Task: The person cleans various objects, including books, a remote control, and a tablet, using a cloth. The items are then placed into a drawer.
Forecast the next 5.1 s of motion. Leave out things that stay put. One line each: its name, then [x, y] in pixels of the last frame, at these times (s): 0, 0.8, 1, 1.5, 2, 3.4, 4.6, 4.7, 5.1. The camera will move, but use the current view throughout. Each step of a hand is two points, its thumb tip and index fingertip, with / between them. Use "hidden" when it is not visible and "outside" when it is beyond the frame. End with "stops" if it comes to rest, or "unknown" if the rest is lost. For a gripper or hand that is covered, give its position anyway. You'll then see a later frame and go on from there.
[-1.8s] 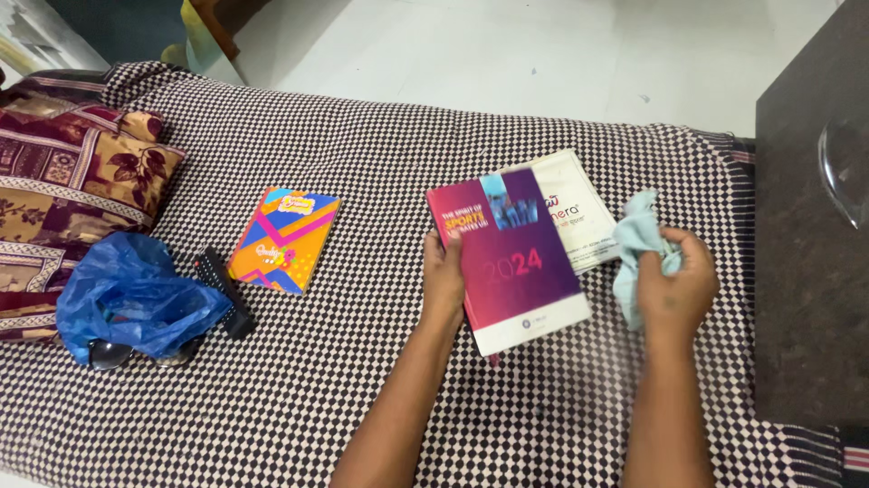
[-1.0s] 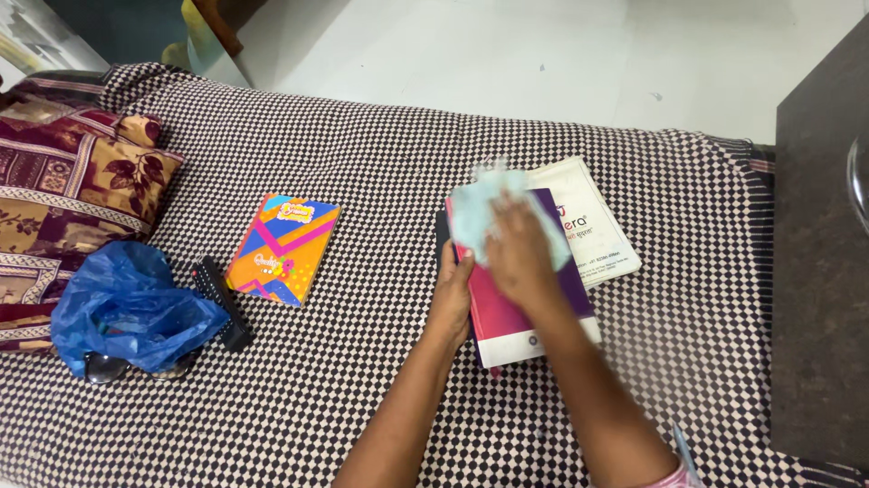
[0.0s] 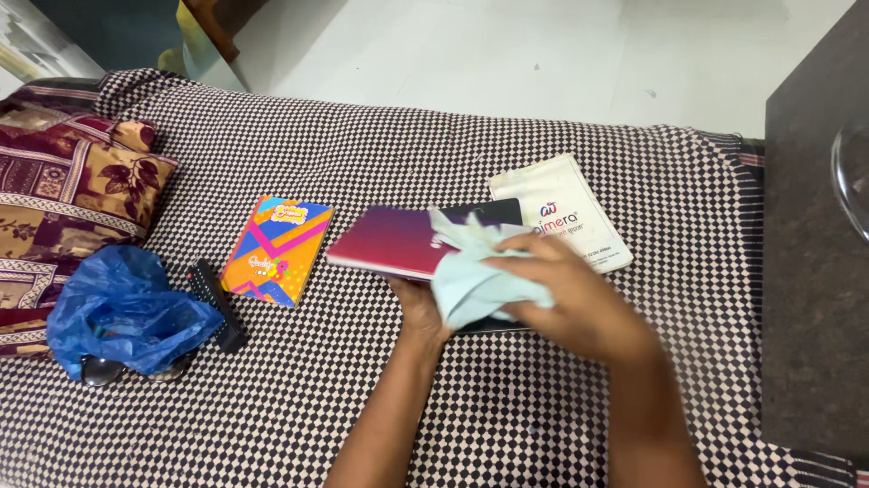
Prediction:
light blue cloth: [478, 274] [530, 209] [570, 211] [548, 236] [592, 262] [511, 224] [559, 233] [564, 252] [563, 275]
pink and purple 2024 diary: [414, 244] [522, 285] [520, 273] [408, 219] [436, 249] [406, 255] stops
white Ajmera notepad: [563, 217] [563, 217] [563, 217] [563, 217] [563, 217] [539, 263] [531, 257] [528, 257] [526, 251]
left hand: [383, 272]/[441, 222] [487, 294]/[499, 295] [485, 294]/[493, 277] [396, 247]/[398, 228] [503, 297]/[484, 239] [504, 280]/[481, 249] [507, 279]/[486, 254] [510, 278]/[492, 254] [509, 274]/[508, 243]
right hand: [507, 314]/[487, 269] [474, 253]/[463, 219] [536, 213]/[544, 174] [564, 222]/[574, 206] [578, 250]/[606, 247] [500, 242]/[527, 214] [560, 247]/[572, 226] [552, 273]/[571, 247] [567, 326]/[573, 278]

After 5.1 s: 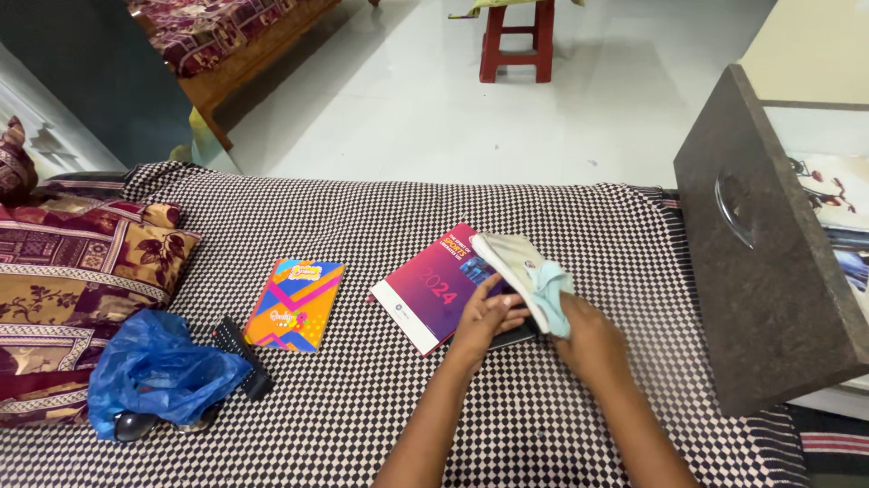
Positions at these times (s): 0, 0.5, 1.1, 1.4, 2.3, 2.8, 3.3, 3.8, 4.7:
light blue cloth: [553, 291] [639, 269] [643, 283] [603, 301] [538, 287] [493, 263] [514, 270] [585, 293] [585, 293]
pink and purple 2024 diary: [434, 287] [434, 287] [434, 287] [434, 287] [434, 287] [434, 287] [434, 287] [434, 287] [472, 295]
white Ajmera notepad: [519, 278] [568, 263] [557, 265] [515, 284] [520, 302] [533, 299] [484, 247] [484, 249] [536, 245]
left hand: [507, 299]/[502, 275] [501, 289]/[519, 287] [496, 290]/[501, 278] [481, 286]/[472, 267] [496, 314]/[474, 273] [496, 308]/[486, 274] [464, 287]/[442, 263] [471, 284]/[444, 266] [421, 289]/[424, 301]
right hand: [560, 336]/[560, 295] [608, 279]/[619, 259] [610, 286]/[620, 268] [585, 301]/[586, 296] [521, 321]/[521, 280] [491, 294]/[482, 251] [523, 282]/[522, 257] [505, 319]/[511, 256] [564, 257]/[556, 248]

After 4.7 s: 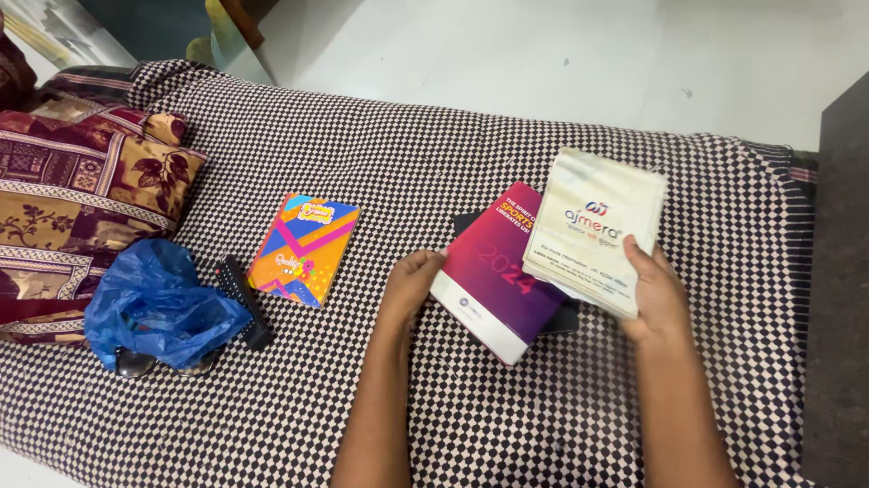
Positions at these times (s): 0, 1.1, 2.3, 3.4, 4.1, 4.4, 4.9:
pink and purple 2024 diary: [502, 272] [518, 312] [501, 282] [523, 297] [647, 219] [509, 280] [528, 252]
white Ajmera notepad: [595, 230] [519, 263] [490, 267] [519, 287] [496, 338] [501, 343] [511, 353]
colorful orange patterned notebook: [304, 249] [304, 249] [314, 254] [480, 271] [509, 270] [513, 273] [522, 280]
left hand: [443, 254]/[446, 267] [471, 263]/[453, 312] [340, 246]/[317, 229] [452, 254]/[453, 262] [476, 253]/[467, 234] [456, 250]/[462, 250] [473, 248]/[454, 237]
right hand: [631, 240]/[621, 223] [547, 286]/[580, 270] [523, 270]/[547, 243] [541, 285]/[569, 245] [716, 254]/[733, 228] [555, 274]/[566, 258] [581, 262]/[583, 248]

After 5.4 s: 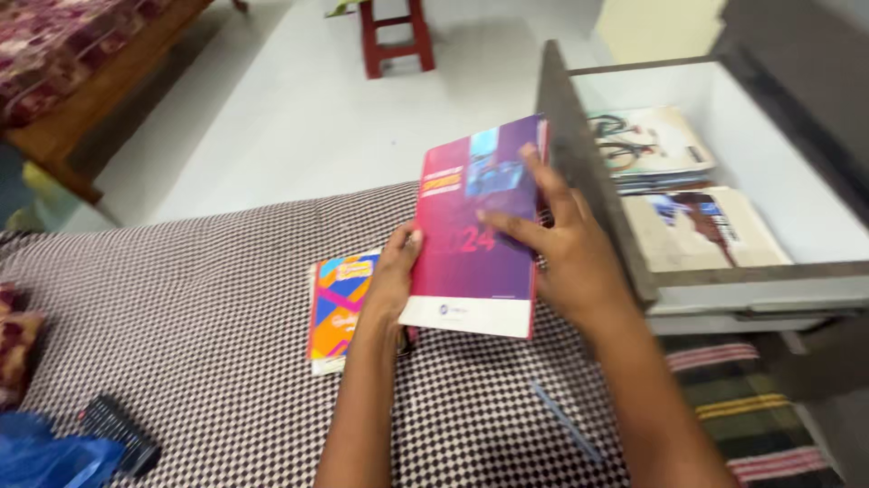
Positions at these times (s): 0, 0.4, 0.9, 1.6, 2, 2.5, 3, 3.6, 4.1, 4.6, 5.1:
light blue cloth: [449, 291] [449, 291] [449, 291] [449, 291] [449, 291] [449, 291] [428, 279] [417, 269] [453, 238] [376, 275] [437, 266]
pink and purple 2024 diary: [475, 228] [706, 124] [694, 122] [635, 138] stops
colorful orange patterned notebook: [345, 306] [345, 306] [345, 306] [345, 306] [345, 306] [349, 317] [322, 301] [400, 275] [428, 296] [382, 256] [373, 258]
left hand: [417, 233]/[430, 225] [592, 174]/[555, 139] [613, 193]/[562, 142] [616, 186]/[562, 138] [504, 221]/[493, 201] [359, 319]/[312, 320] [304, 298]/[289, 297] [390, 275]/[383, 253] [418, 287]/[425, 264] [354, 275]/[357, 255] [385, 282]/[347, 258]
right hand: [506, 248]/[487, 208] [770, 163]/[780, 112] [689, 127]/[681, 109] [639, 192]/[637, 172] [580, 204]/[589, 158] [438, 362]/[409, 297] [434, 293]/[423, 261] [422, 279]/[430, 251] [440, 269]/[453, 236] [382, 311]/[376, 276] [430, 282]/[434, 255]

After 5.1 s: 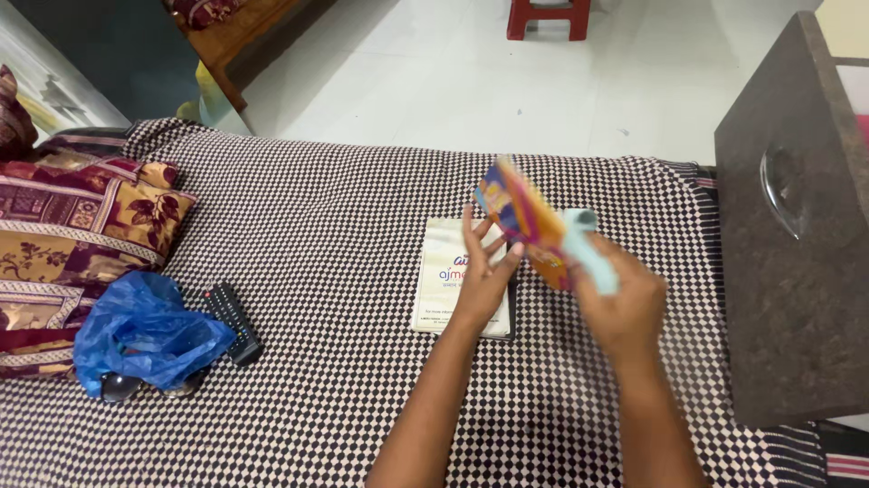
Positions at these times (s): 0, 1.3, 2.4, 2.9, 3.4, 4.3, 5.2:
light blue cloth: [587, 251] [476, 284] [530, 273] [557, 259] [639, 261] [560, 239] [585, 262]
white Ajmera notepad: [451, 277] [451, 277] [451, 277] [451, 277] [462, 270] [542, 254] [522, 212]
colorful orange patterned notebook: [525, 224] [417, 255] [511, 274] [512, 279] [581, 273] [600, 238] [600, 238]
left hand: [511, 251]/[472, 216] [380, 246]/[421, 206] [489, 240]/[506, 236] [489, 242]/[503, 235] [452, 265]/[415, 265] [529, 261]/[515, 222] [464, 232]/[450, 211]
right hand: [567, 265]/[579, 237] [468, 335]/[464, 271] [505, 278]/[506, 245] [540, 262]/[556, 231] [637, 260]/[651, 252] [533, 268]/[529, 228] [557, 251]/[568, 224]

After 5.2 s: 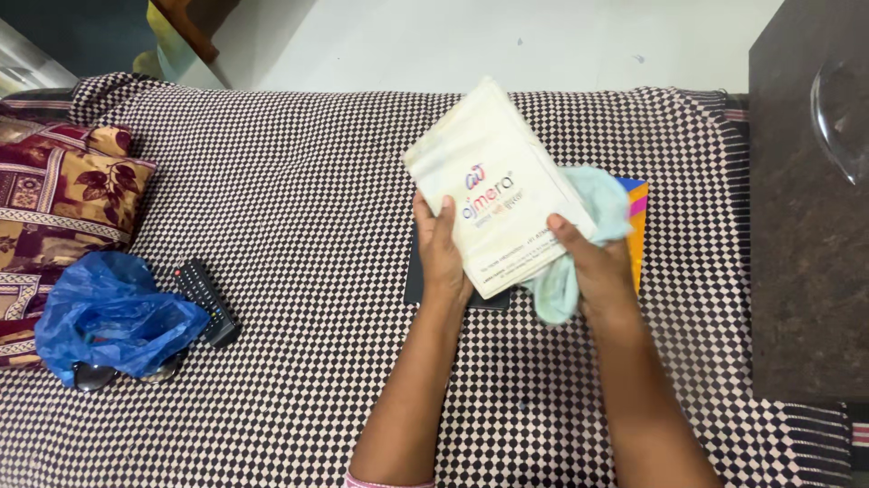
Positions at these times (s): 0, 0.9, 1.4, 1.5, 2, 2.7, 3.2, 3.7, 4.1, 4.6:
light blue cloth: [587, 230] [518, 263] [562, 200] [529, 230] [478, 247] [662, 195] [565, 208] [611, 204] [660, 194] [421, 214]
white Ajmera notepad: [496, 187] [493, 238] [517, 257] [497, 257] [432, 222] [522, 221] [555, 269] [560, 232] [578, 244] [578, 244]
black SISA notebook: [455, 271] [455, 271] [455, 271] [455, 271] [455, 271] [455, 271] [455, 271] [456, 249] [460, 255] [466, 240]
left hand: [449, 200]/[434, 177] [431, 229]/[480, 197] [473, 231]/[512, 211] [469, 233]/[503, 213] [432, 217]/[445, 202] [491, 216]/[471, 197] [535, 251]/[521, 214] [471, 218]/[445, 194] [435, 230]/[430, 215] [428, 227]/[423, 209]
right hand: [554, 218]/[567, 186] [532, 258]/[544, 234] [531, 227]/[555, 182] [484, 255]/[496, 203] [467, 290]/[479, 238] [688, 193]/[684, 172] [559, 221]/[576, 185] [601, 225]/[630, 196] [656, 214]/[675, 172] [429, 261]/[435, 223]

